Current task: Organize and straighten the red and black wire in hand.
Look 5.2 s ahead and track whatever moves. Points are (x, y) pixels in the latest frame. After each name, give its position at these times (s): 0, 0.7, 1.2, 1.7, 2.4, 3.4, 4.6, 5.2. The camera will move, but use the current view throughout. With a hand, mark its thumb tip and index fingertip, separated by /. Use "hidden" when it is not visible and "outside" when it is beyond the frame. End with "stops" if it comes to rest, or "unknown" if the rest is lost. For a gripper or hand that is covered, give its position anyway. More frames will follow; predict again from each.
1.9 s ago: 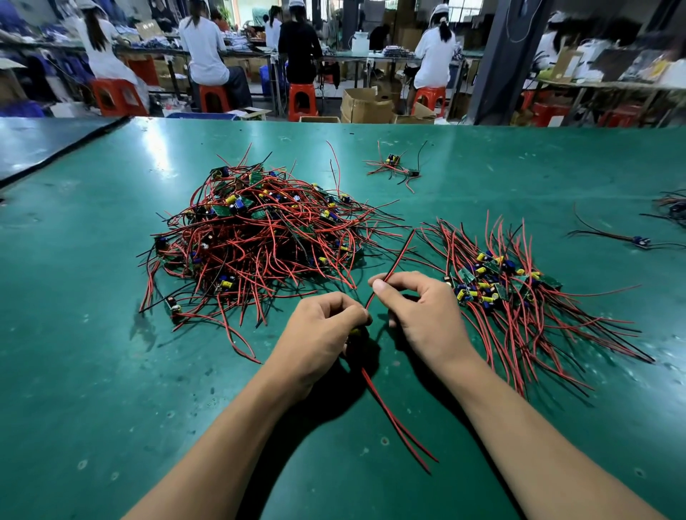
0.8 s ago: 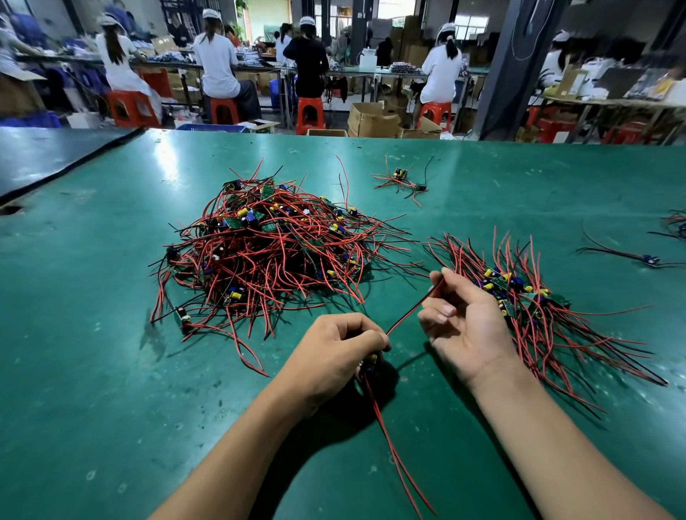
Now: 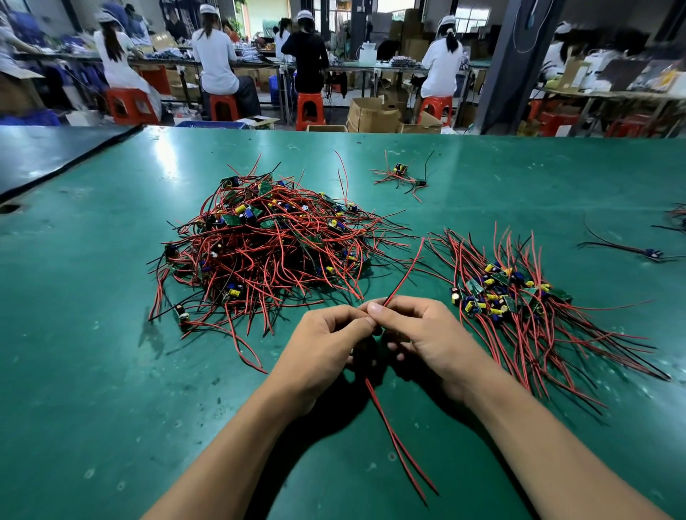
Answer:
red and black wire with circuit board: (363, 352) (369, 353) (368, 362) (367, 370) (365, 365) (370, 327) (388, 332) (397, 340)
left hand: (374, 320)/(385, 332) (380, 326)/(382, 340) (385, 338)/(389, 350) (388, 346)/(390, 358) (384, 338)/(388, 351) (366, 320)/(374, 306) (387, 312)/(392, 320) (390, 339)/(391, 329)
right hand: (364, 306)/(357, 317) (391, 285)/(391, 307) (420, 269)/(411, 285) (434, 266)/(433, 286) (439, 267)/(447, 275) (417, 281)/(411, 281) (376, 309)/(370, 318) (373, 310)/(372, 306)

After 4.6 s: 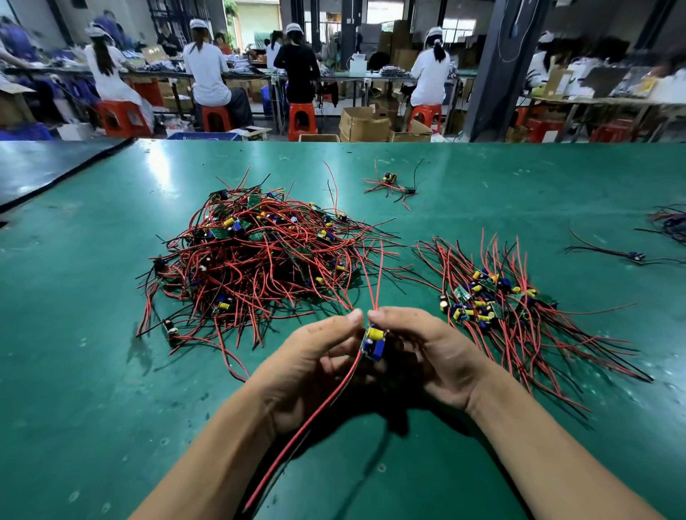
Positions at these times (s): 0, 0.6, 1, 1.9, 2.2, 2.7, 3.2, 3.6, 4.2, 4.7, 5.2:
red and black wire with circuit board: (374, 342) (384, 350) (377, 365) (359, 357) (360, 355) (363, 360) (364, 363) (356, 356) (362, 360) (353, 341) (357, 336)
left hand: (372, 322)/(379, 329) (377, 349)/(378, 338) (383, 356)/(362, 352) (365, 332)/(376, 339) (369, 332)/(378, 339) (374, 339)/(379, 343) (373, 344)/(378, 348) (365, 334)/(370, 340) (374, 342)/(380, 347) (352, 303)/(371, 324) (312, 278)/(368, 301)
right hand: (362, 319)/(357, 328) (359, 320)/(359, 316) (350, 328)/(364, 327) (355, 313)/(357, 323) (377, 288)/(382, 310) (417, 268)/(414, 286) (427, 269)/(432, 288) (374, 299)/(360, 310) (412, 273)/(395, 290) (432, 258)/(400, 276) (350, 322)/(365, 284)

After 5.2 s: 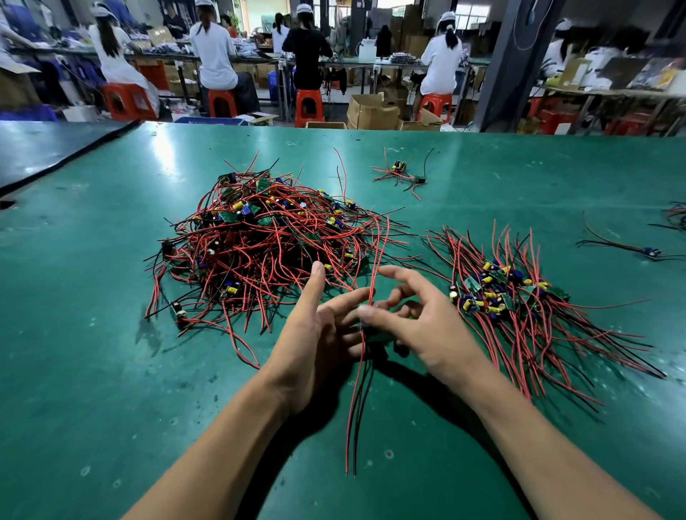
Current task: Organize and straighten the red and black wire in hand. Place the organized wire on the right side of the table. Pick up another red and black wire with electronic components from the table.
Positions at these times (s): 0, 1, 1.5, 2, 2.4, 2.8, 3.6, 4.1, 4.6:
red and black wire with circuit board: hidden hidden hidden (386, 300) (400, 278) (429, 245) (398, 283) (364, 312) (368, 335)
red and black wire with circuit board: hidden hidden hidden hidden (381, 267) (400, 304) stops
left hand: (323, 265)/(378, 290) (360, 294)/(364, 285) (395, 314)/(405, 335) (366, 294)/(385, 320) (336, 286)/(341, 271) (340, 294)/(331, 267) (357, 308)/(366, 288) (357, 296)/(365, 295) (375, 313)/(386, 321)
right hand: (360, 310)/(376, 273) (392, 308)/(389, 298) (390, 317)/(399, 286) (380, 307)/(387, 296) (401, 277)/(415, 258) (441, 253)/(430, 248) (398, 277)/(389, 301) (367, 293)/(368, 333) (371, 297)/(374, 302)

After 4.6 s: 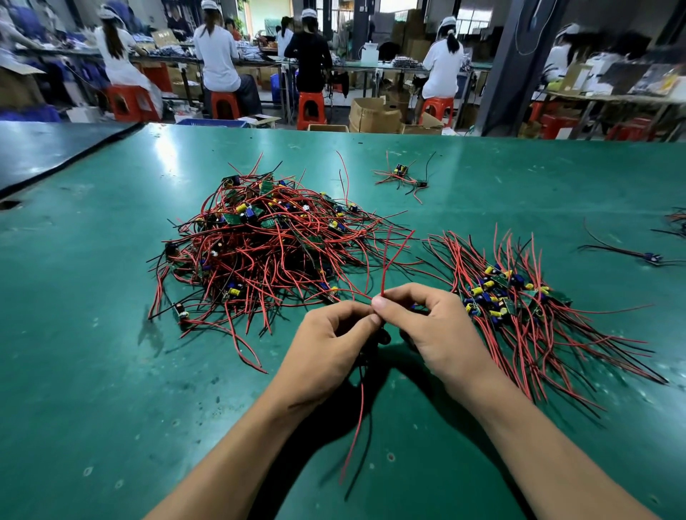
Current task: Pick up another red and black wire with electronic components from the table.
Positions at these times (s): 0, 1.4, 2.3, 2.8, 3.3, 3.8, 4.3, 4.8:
red and black wire with circuit board: (370, 338) (361, 346) (366, 352) (361, 341) (366, 353) (347, 308) (364, 294) (408, 314)
left hand: (377, 316)/(388, 324) (381, 322)/(382, 333) (387, 332)/(388, 345) (373, 318)/(379, 331) (387, 329)/(387, 342) (344, 286)/(352, 293) (352, 284)/(354, 291) (373, 300)/(385, 310)
right hand: (373, 300)/(376, 305) (409, 275)/(408, 295) (434, 266)/(441, 289) (369, 299)/(360, 309) (435, 265)/(423, 280) (365, 313)/(358, 313) (377, 286)/(367, 306) (393, 282)/(372, 302)

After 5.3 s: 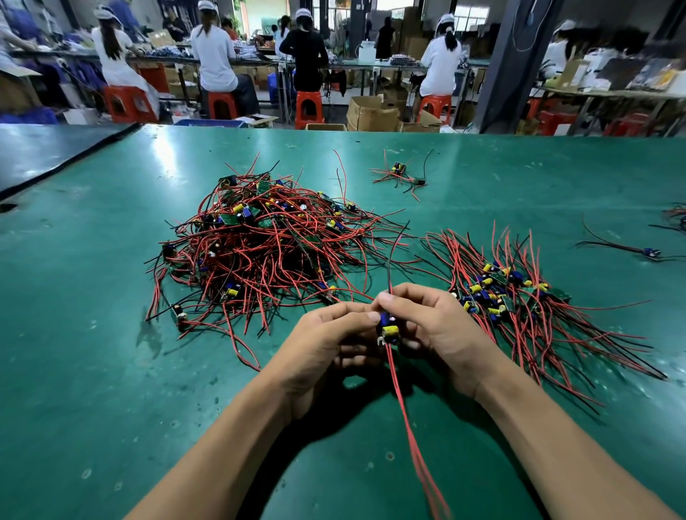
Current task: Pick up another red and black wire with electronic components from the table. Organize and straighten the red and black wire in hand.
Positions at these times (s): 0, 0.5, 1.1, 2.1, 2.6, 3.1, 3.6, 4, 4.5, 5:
red and black wire with circuit board: (389, 328) (379, 345) (374, 352) (375, 349) (380, 369) (387, 330) (465, 278) hidden hidden hidden
red and black wire with circuit board: (403, 309) (403, 309) (403, 309) (403, 309) (403, 309) (403, 309) (403, 309) (404, 311) (397, 272) (349, 313)
left hand: (384, 322)/(385, 320) (385, 327)/(389, 328) (387, 331)/(386, 335) (382, 325)/(386, 334) (395, 341)/(394, 350) (346, 275)/(378, 292) (347, 277)/(379, 292) (346, 280)/(380, 309) (376, 301)/(383, 302) (354, 285)/(360, 299)
right hand: (379, 300)/(375, 309) (376, 308)/(371, 313) (394, 282)/(400, 296) (370, 308)/(363, 319) (436, 253)/(426, 282) (368, 304)/(381, 295) (451, 277)/(468, 268) (395, 315)/(396, 299) (394, 281)/(401, 274) (374, 307)/(385, 305)

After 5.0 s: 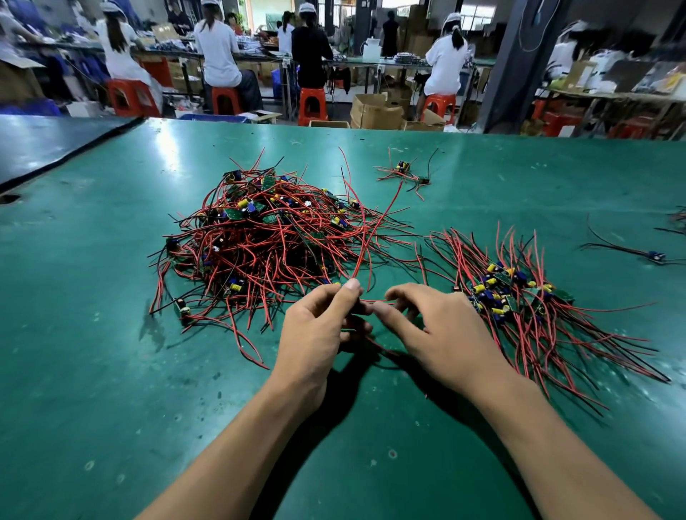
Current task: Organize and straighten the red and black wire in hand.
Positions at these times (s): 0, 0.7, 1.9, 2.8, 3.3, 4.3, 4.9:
red and black wire with circuit board: (354, 311) (359, 305) (366, 339) (360, 343) (362, 340) (352, 300) (379, 279)
left hand: (358, 283)/(364, 297) (369, 300)/(374, 298) (381, 318)/(391, 321) (378, 323)/(387, 327) (378, 322)/(383, 326) (348, 276)/(356, 282) (373, 311)/(375, 273)
right hand: (378, 306)/(388, 304) (394, 289)/(386, 289) (381, 297)/(377, 301) (432, 266)/(445, 269) (447, 258)/(450, 273) (363, 358)/(361, 340) (401, 282)/(403, 299)

